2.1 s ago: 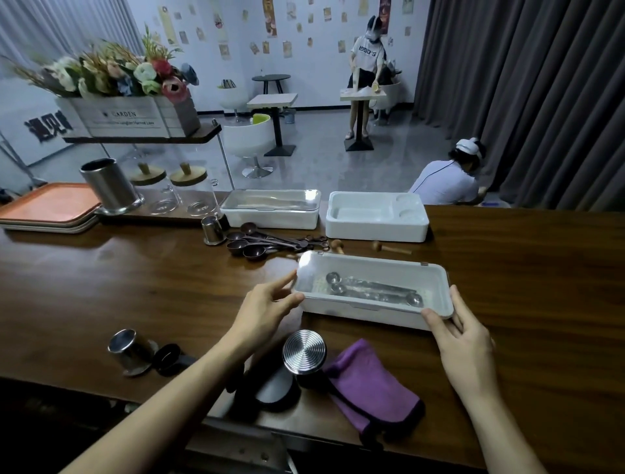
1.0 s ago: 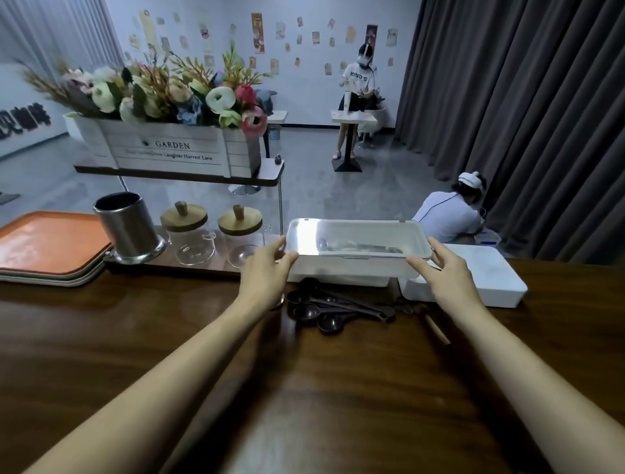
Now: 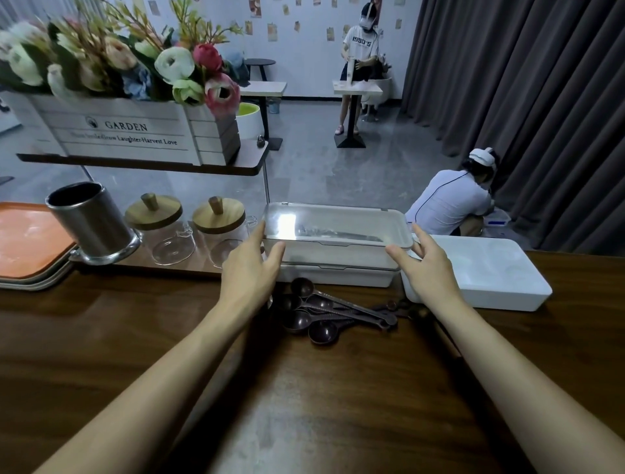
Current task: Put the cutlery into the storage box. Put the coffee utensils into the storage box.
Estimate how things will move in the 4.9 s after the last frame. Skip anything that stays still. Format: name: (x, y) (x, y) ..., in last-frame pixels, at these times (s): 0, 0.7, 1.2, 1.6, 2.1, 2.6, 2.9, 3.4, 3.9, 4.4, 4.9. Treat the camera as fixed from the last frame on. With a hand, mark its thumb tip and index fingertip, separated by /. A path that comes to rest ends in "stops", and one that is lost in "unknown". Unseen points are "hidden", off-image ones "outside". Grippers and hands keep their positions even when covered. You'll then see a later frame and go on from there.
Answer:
white compartment organizer tray: (480, 272) (480, 272) (480, 272) (480, 272) (483, 273) (476, 274) (490, 277) (505, 307) (489, 393) (407, 459) (400, 451)
left hand: (280, 238)/(267, 211) (272, 254)/(255, 222) (441, 316)/(424, 269) (486, 314)/(441, 265) (466, 291)/(438, 279) (439, 285)/(416, 260) (449, 290)/(429, 265) (456, 322)/(426, 284) (423, 418)/(392, 354) outside/(310, 419) outside/(302, 419)
right hand: (387, 245)/(409, 221) (395, 253)/(424, 224) (497, 315)/(521, 279) (542, 312)/(563, 283) (530, 294)/(545, 272) (531, 294)/(538, 273) (547, 297)/(554, 275) (572, 343)/(582, 314) (583, 462)/(581, 415) outside outside

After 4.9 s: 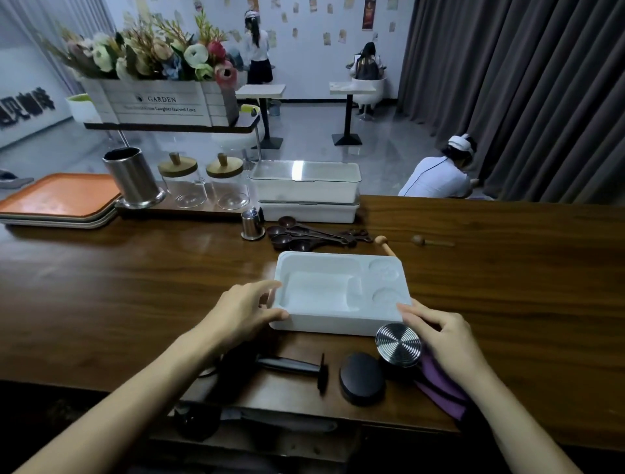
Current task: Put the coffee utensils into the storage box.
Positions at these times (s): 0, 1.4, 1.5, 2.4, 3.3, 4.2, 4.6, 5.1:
steel coffee tamper with black handle: (398, 349) (395, 323) (395, 320) (415, 322) (396, 248) (387, 256) stops
left hand: (288, 313)/(279, 279) (397, 346)/(381, 302) (394, 343)/(377, 302) (360, 324)/(353, 293) (373, 309)/(361, 279) (371, 308)/(364, 286) (364, 307)/(364, 292) (363, 312)/(363, 300)
right hand: (403, 320)/(396, 308) (411, 351)/(407, 308) (408, 352)/(407, 307) (426, 333)/(422, 311) (400, 249)/(404, 225) (383, 258)/(385, 240) (390, 270)/(387, 250) (401, 300)/(404, 275)

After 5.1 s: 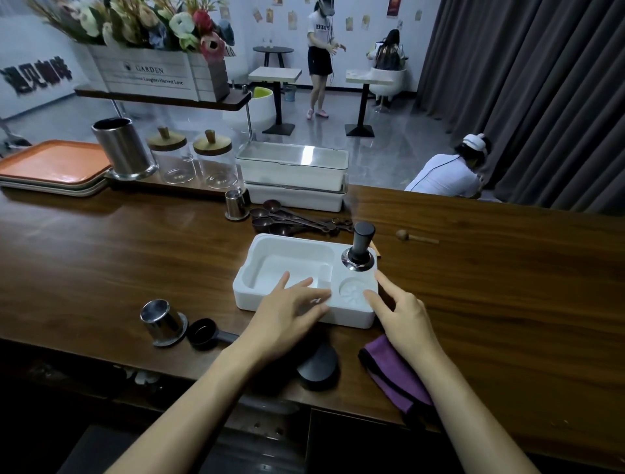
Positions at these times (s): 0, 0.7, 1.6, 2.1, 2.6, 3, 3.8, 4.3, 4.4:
round black coffee distributor: (318, 366) (318, 367) (350, 281) (355, 281) stops
left hand: (326, 300)/(330, 288) (331, 393)/(326, 330) (363, 297)/(353, 254) (368, 296)/(358, 254) (372, 301)/(361, 254) (338, 310)/(324, 253) (223, 359)/(236, 328) (161, 328)/(164, 297) (165, 324)/(168, 294)
right hand: (368, 291)/(376, 267) (367, 310)/(379, 276) (368, 312)/(380, 278) (367, 311)/(379, 278) (370, 308)/(381, 275) (372, 307)/(378, 276) (364, 308)/(377, 278) (370, 300)/(394, 273) (344, 293)/(363, 265)

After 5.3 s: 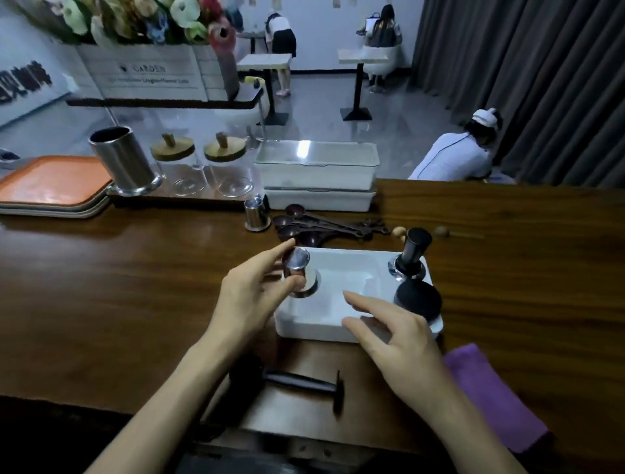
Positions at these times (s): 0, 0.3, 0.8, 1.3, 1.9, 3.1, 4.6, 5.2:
small steel cup: (299, 271) (352, 265) (350, 261) (350, 272) stops
small steel cup: (256, 214) (256, 214) (256, 214) (256, 214) (256, 214) (259, 216) (349, 298) (353, 300)
left hand: (298, 282)/(292, 240) (352, 273)/(356, 240) (350, 266)/(354, 239) (351, 276)/(354, 252) (338, 279)/(341, 229) (257, 214)/(258, 200) (344, 302)/(353, 287) (342, 308)/(349, 292)
right hand: (345, 323)/(342, 292) (437, 307)/(437, 285) (417, 313)/(444, 285) (406, 326)/(438, 293) (404, 331)/(439, 294) (388, 315)/(412, 272) (399, 323)/(435, 278) (400, 323)/(441, 278)

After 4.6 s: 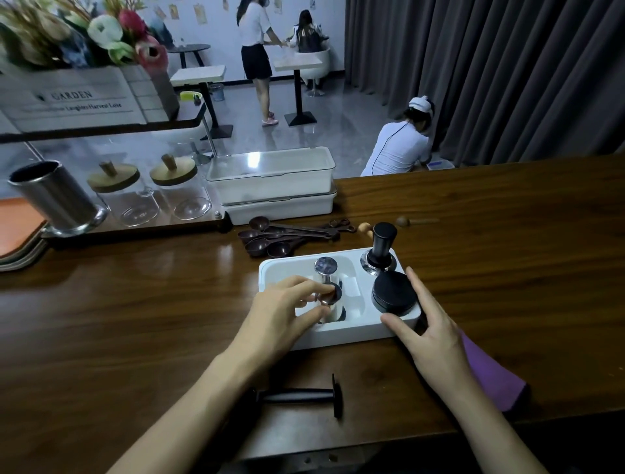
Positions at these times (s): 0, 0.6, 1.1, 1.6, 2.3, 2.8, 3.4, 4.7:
white compartment organizer tray: (339, 298) (339, 298) (339, 298) (339, 298) (339, 298) (339, 298) (339, 298) (344, 279)
black coffee scoop with tamper end: (289, 396) (289, 396) (289, 396) (288, 389) (306, 267) (312, 279) (373, 178) (373, 178)
left hand: (327, 308)/(333, 291) (326, 314)/(330, 296) (293, 393)/(288, 373) (274, 406)/(267, 373) (299, 288)/(290, 276) (307, 292)/(298, 283) (304, 307)/(293, 270) (307, 323)/(279, 275)
right hand: (382, 317)/(407, 267) (383, 317)/(412, 266) (385, 318)/(412, 269) (388, 320)/(414, 271) (386, 320)/(415, 269) (387, 320)/(414, 270) (387, 320)/(413, 268) (394, 304)/(412, 239)

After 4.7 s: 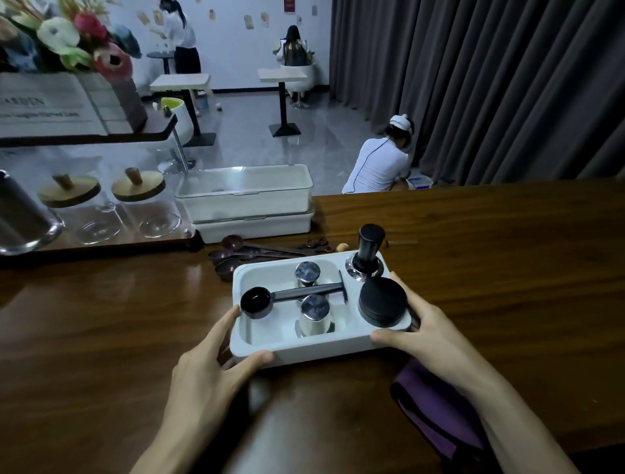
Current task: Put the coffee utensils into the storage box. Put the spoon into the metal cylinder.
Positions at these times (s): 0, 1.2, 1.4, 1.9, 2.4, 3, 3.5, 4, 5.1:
white compartment organizer tray: (318, 307) (368, 209) (362, 211) (360, 212) (359, 212) (366, 215) stops
large metal cylinder holder: (21, 217) (21, 217) (21, 217) (21, 217) (21, 217) (21, 217) (21, 217) (21, 217) outside
left hand: (275, 360)/(246, 306) (358, 212)/(344, 202) (348, 217)/(338, 207) (353, 213)/(328, 200) (348, 229)/(332, 204) (282, 267)/(258, 237) (85, 309)/(52, 269) outside outside
right hand: (369, 338)/(389, 267) (410, 216)/(408, 188) (405, 216)/(403, 188) (403, 216)/(404, 187) (404, 217)/(406, 192) (331, 254)/(339, 215) (134, 286)/(150, 242) outside outside/(5, 229)

